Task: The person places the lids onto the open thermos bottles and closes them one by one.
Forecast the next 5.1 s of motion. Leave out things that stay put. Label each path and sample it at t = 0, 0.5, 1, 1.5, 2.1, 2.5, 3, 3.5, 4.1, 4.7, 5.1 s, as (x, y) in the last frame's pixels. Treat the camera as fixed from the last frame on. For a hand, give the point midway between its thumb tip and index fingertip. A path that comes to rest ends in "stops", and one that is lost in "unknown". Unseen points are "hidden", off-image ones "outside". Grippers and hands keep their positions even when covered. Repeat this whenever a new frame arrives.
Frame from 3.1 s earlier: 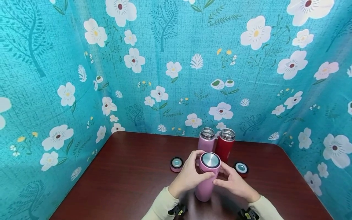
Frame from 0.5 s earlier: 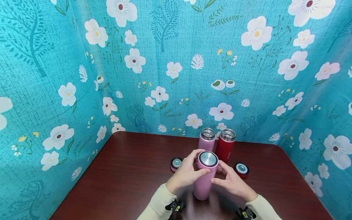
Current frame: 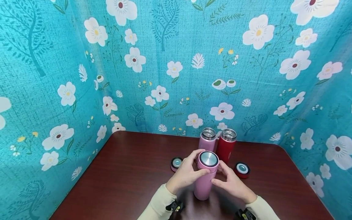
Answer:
large pink thermos bottle: (204, 184) (204, 184) (214, 181) (242, 169) (270, 157) stops
pink lid with steel top: (208, 162) (208, 163) (219, 159) (254, 143) (285, 134) (285, 137) (281, 140) stops
left hand: (211, 161) (211, 161) (201, 162) (179, 164) (168, 167) (168, 170) (170, 171) (171, 171) (172, 163) (179, 160) (181, 163)
right hand: (213, 170) (211, 169) (222, 165) (253, 152) (285, 143) (286, 146) (283, 149) (282, 149) (283, 151) (237, 148) (221, 145)

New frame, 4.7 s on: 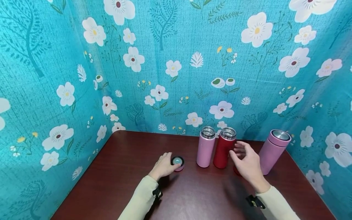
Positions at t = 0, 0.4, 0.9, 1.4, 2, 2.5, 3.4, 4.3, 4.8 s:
small pink thermos bottle: (206, 147) (206, 147) (206, 147) (205, 147) (204, 148) (202, 149) (207, 165) (207, 173) (206, 174)
pink lid with steel top: (178, 163) (178, 163) (178, 163) (178, 163) (178, 163) (175, 161) (176, 156) (183, 155) (184, 153)
left hand: (179, 159) (181, 162) (181, 162) (181, 164) (181, 164) (180, 163) (182, 155) (187, 153) (188, 151)
right hand: (237, 147) (220, 144) (214, 142) (211, 140) (209, 140) (208, 142) (213, 156) (213, 165) (212, 165)

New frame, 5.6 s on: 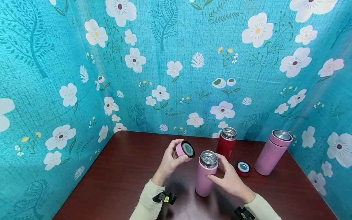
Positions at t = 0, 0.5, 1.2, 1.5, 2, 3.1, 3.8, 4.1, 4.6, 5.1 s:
pink lid with steel top: (185, 150) (186, 150) (190, 150) (191, 150) (196, 151) (206, 154) (210, 155) (210, 157) stops
left hand: (189, 148) (191, 148) (195, 148) (196, 147) (200, 150) (210, 153) (214, 154) (215, 156) stops

